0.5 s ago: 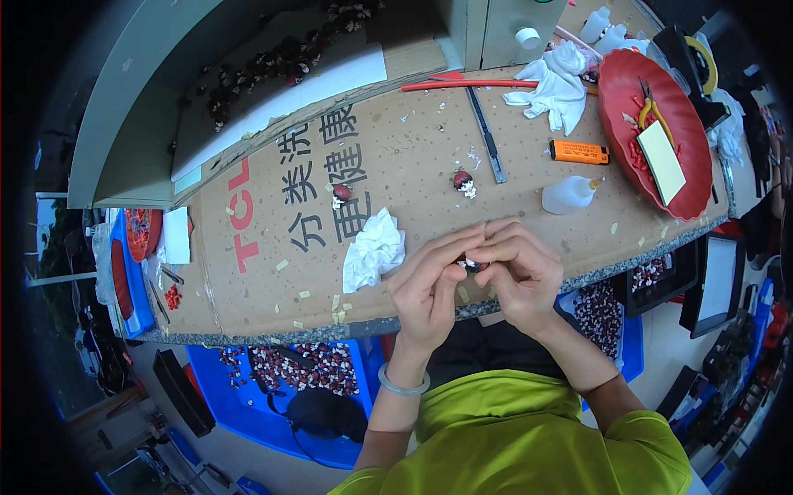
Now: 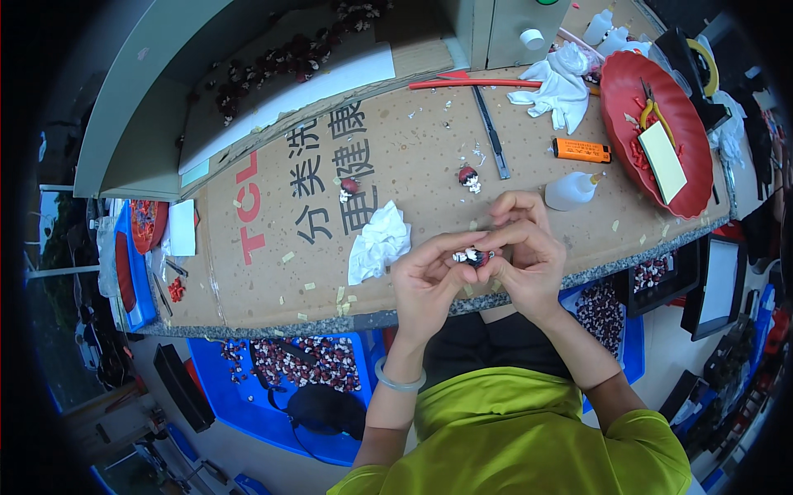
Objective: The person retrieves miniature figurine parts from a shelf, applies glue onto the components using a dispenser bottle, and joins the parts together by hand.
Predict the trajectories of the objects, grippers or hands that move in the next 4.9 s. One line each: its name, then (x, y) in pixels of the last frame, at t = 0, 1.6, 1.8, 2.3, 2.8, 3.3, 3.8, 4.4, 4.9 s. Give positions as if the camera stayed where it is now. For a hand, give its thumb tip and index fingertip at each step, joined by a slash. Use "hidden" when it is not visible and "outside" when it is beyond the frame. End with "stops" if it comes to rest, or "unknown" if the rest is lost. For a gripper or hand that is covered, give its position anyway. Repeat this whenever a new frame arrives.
small maroon and white figurine: (473, 257) (453, 255) (450, 254) (443, 240) (442, 240) (441, 247) (441, 246) (439, 237) (459, 254)
left hand: (478, 268)/(477, 231) (448, 251)/(467, 243) (440, 247)/(462, 239) (429, 228)/(453, 229) (422, 224)/(449, 234) (422, 235)/(451, 239) (426, 236)/(453, 240) (418, 222)/(448, 236) (452, 246)/(471, 245)
right hand: (473, 268)/(481, 237) (457, 244)/(442, 235) (454, 238)/(437, 232) (456, 223)/(431, 220) (459, 231)/(434, 217) (451, 243)/(433, 224) (452, 241)/(434, 224) (454, 231)/(435, 216) (469, 242)/(450, 228)

